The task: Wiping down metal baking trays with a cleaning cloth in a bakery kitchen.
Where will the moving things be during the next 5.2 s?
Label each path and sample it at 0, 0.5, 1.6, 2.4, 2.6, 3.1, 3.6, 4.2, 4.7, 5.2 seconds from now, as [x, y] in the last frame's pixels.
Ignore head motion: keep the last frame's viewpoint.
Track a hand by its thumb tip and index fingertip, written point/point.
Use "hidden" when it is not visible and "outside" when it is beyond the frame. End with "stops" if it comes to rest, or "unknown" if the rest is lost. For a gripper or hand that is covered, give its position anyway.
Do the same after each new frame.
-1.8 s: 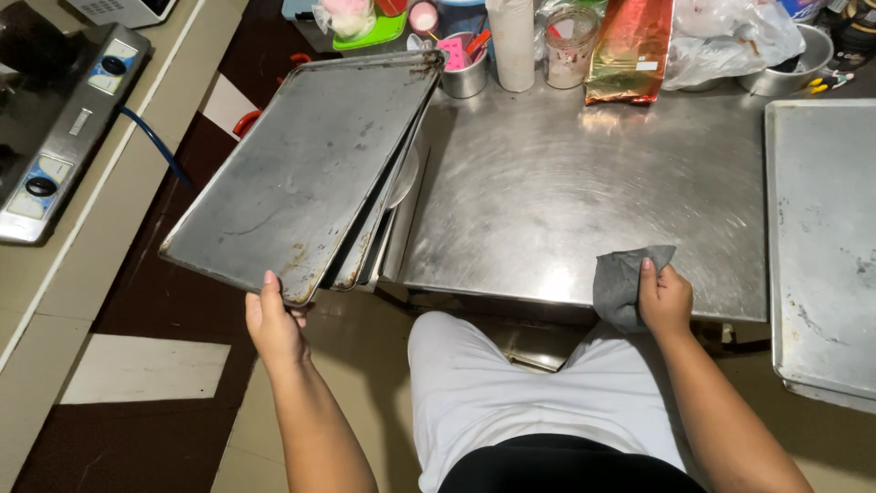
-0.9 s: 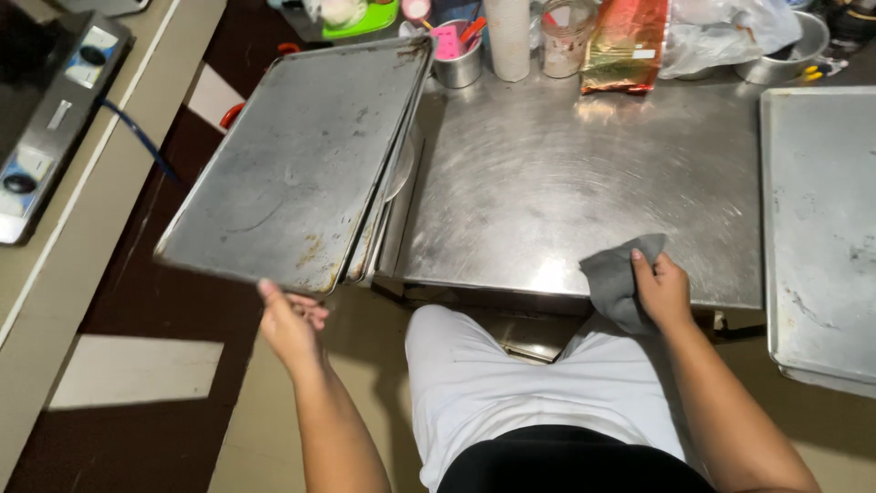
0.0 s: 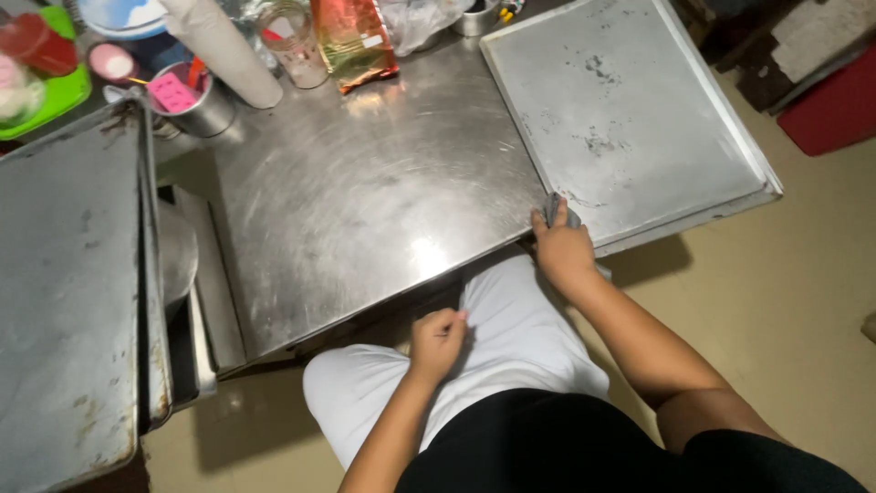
light silver baking tray with dark specks: [627, 112] [637, 121] [399, 255] [411, 244] [412, 241] [412, 241] [418, 249] [430, 237] [420, 243] [435, 237]
gray cleaning cloth: [561, 216] [590, 259] [575, 350] [399, 298] [438, 325] [422, 312] [493, 230] [358, 294] [494, 153] [335, 220]
left hand: [460, 311]/[456, 332] [426, 335]/[434, 354] [361, 324]/[344, 302] [394, 325]/[377, 295] [405, 324]/[399, 313] [383, 296]/[369, 272] [322, 307]/[301, 285] [314, 309]/[299, 283] [311, 303]/[297, 280] [320, 299]/[301, 278]
right hand: [539, 249]/[540, 210] [585, 217]/[581, 188] [530, 341]/[484, 329] [426, 335]/[412, 315] [447, 274]/[429, 280] [426, 313]/[418, 298] [461, 236]/[461, 201] [333, 311]/[315, 277] [460, 153]/[477, 118] [306, 235]/[301, 198]

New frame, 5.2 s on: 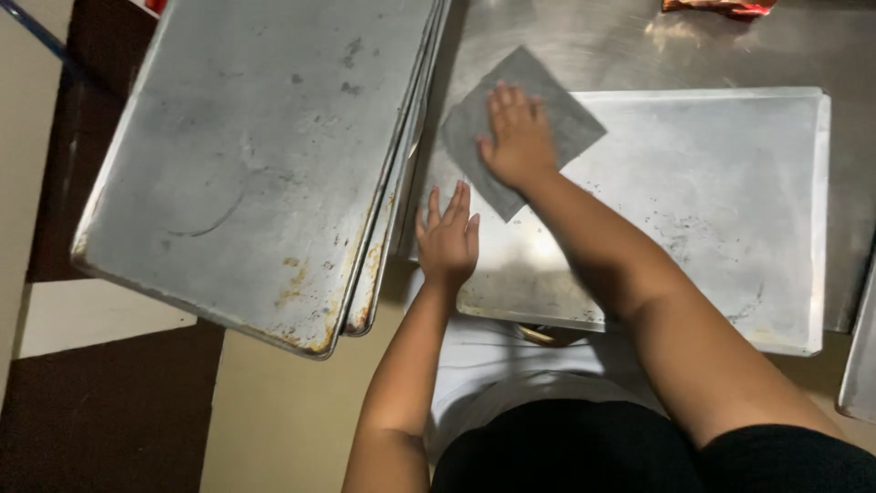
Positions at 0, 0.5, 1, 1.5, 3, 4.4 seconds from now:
light silver baking tray with dark specks: [643, 212] [640, 210] [619, 220] [607, 208] [608, 214] [631, 146]
gray cleaning cloth: [521, 133] [505, 247] [546, 332] [779, 214] [583, 329] [719, 161]
left hand: [473, 218]/[463, 185] [476, 211]/[452, 175] [466, 201]/[438, 169] [471, 204]/[442, 171] [486, 197]/[451, 159] [492, 200]/[443, 151]
right hand: [483, 136]/[497, 89] [468, 264]/[456, 223] [524, 366]/[504, 326] [739, 186]/[804, 163] [559, 341]/[545, 309] [713, 128]/[748, 98]

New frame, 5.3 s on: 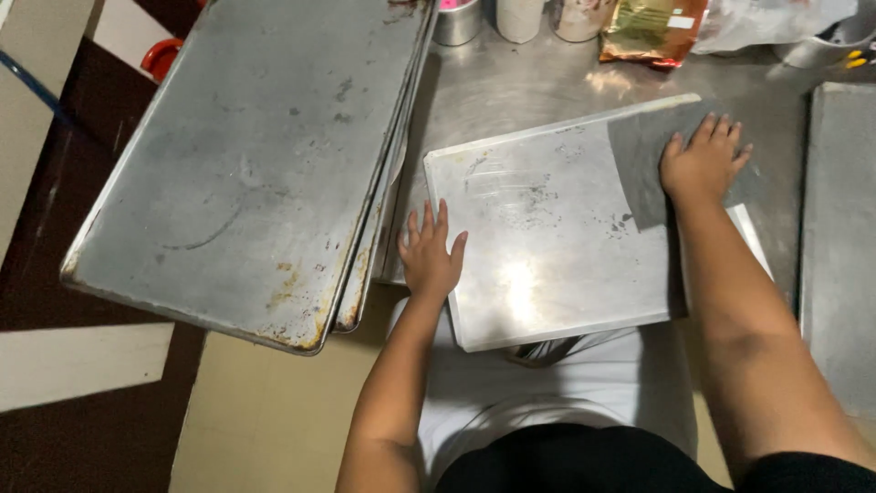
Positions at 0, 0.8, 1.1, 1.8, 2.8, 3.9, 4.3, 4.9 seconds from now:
light silver baking tray with dark specks: [589, 222] [607, 237] [609, 242] [611, 242] [592, 225] [584, 244] [574, 240] [587, 244]
gray cleaning cloth: [688, 164] [493, 306] [512, 323] [544, 307] [500, 349] [480, 310] [612, 275] [699, 221]
left hand: [464, 234]/[441, 200] [460, 231]/[438, 200] [461, 232]/[439, 202] [450, 221]/[431, 196] [462, 234]/[446, 202] [461, 238]/[437, 203] [460, 240]/[430, 204] [470, 243]/[438, 205]
right hand: [661, 140]/[690, 113] [467, 306]/[451, 276] [509, 352]/[489, 322] [542, 326]/[528, 284] [500, 359]/[480, 324] [449, 373]/[435, 320] [592, 335]/[581, 271] [668, 255]/[695, 168]

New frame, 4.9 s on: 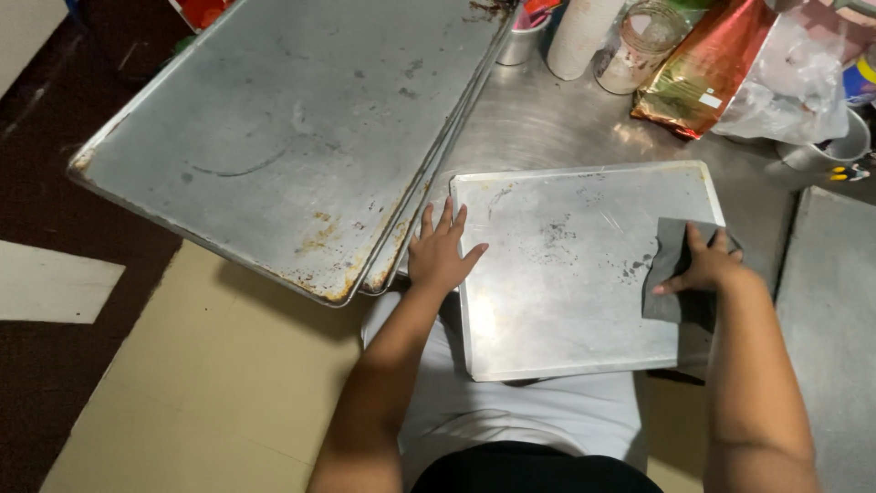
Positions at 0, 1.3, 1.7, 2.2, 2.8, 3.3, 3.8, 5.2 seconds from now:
light silver baking tray with dark specks: [595, 267] [584, 264] [589, 266] [591, 264] [595, 262] [601, 256] [608, 257] [580, 249]
gray cleaning cloth: [688, 271] [655, 208] [629, 196] [486, 226] [669, 189] [498, 212] [531, 326] [594, 294]
left hand: [485, 247]/[461, 205] [466, 235]/[444, 199] [472, 233]/[457, 199] [466, 233]/[450, 200] [460, 230]/[455, 202] [459, 228]/[455, 199] [477, 225]/[458, 196] [498, 222]/[476, 187]
right hand: [658, 297]/[691, 224] [611, 200]/[663, 164] [583, 201]/[607, 157] [453, 249]/[450, 219] [643, 185]/[681, 167] [469, 230]/[477, 198] [511, 367]/[495, 322] [556, 306]/[563, 268]

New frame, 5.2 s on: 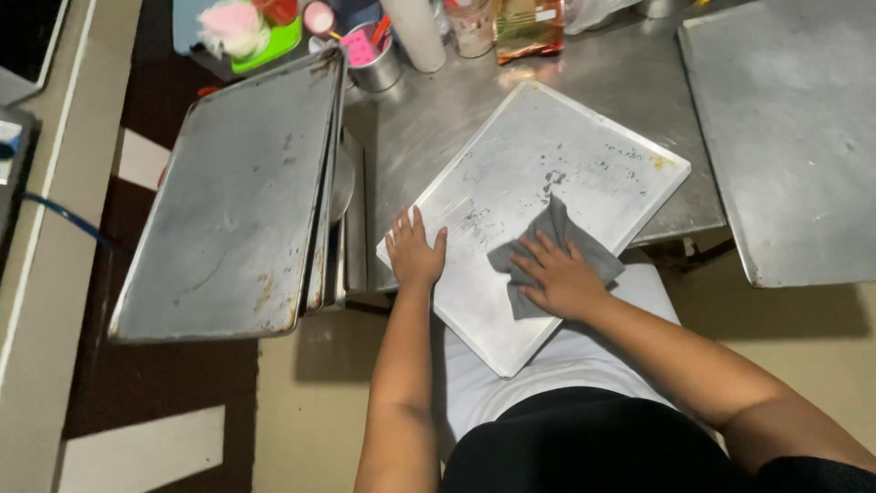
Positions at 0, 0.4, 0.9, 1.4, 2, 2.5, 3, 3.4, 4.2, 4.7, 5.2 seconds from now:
light silver baking tray with dark specks: [527, 222] [524, 227] [547, 224] [561, 232] [519, 246] [505, 221] [527, 211] [546, 213] [555, 211] [553, 244] [565, 239]
gray cleaning cloth: [554, 260] [608, 215] [493, 236] [562, 271] [572, 171] [469, 282] [623, 221] [554, 184] [574, 164] [546, 251] [573, 180]
left hand: [445, 230]/[413, 207] [457, 258]/[421, 239] [551, 327]/[512, 276] [576, 307]/[584, 294] [447, 280]/[420, 265] [545, 316]/[503, 285] [479, 270]/[450, 248] [592, 332]/[569, 286] [518, 281]/[489, 248] [488, 261]/[484, 239] [463, 262]/[449, 239]
right hand: [523, 286]/[516, 249] [562, 229]/[579, 189] [477, 256]/[468, 222] [553, 310]/[522, 292] [536, 193]/[536, 167] [470, 315]/[443, 293] [581, 243]/[583, 207] [521, 205]/[525, 171] [538, 179]/[550, 144] [538, 293]/[517, 273] [528, 191]/[546, 156]

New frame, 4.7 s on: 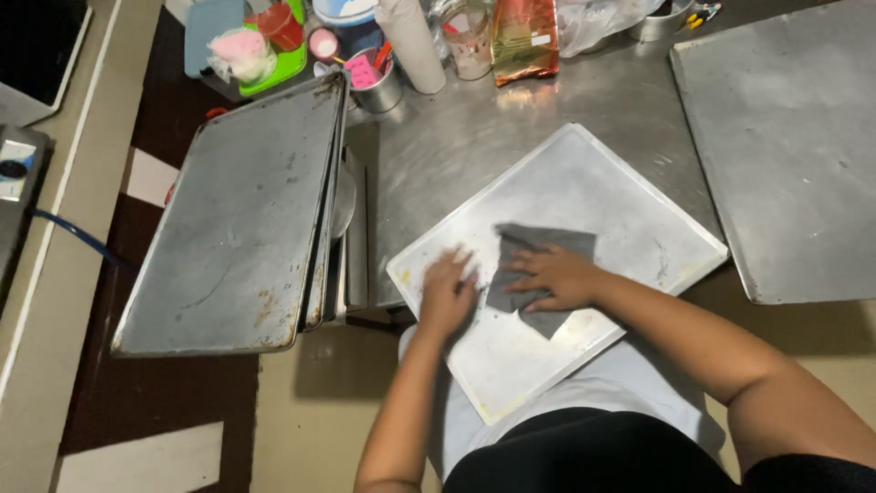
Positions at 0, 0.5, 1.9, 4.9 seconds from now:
light silver baking tray with dark specks: [547, 267] [560, 262] [559, 292] [557, 290]
gray cleaning cloth: [541, 274] [569, 204] [452, 248] hidden
left hand: [481, 283]/[478, 261] [458, 283]/[446, 259] [433, 270]/[411, 255] [435, 266]/[410, 253]
right hand: [532, 315]/[512, 295] [524, 214]/[543, 180] [429, 283]/[418, 250] unknown

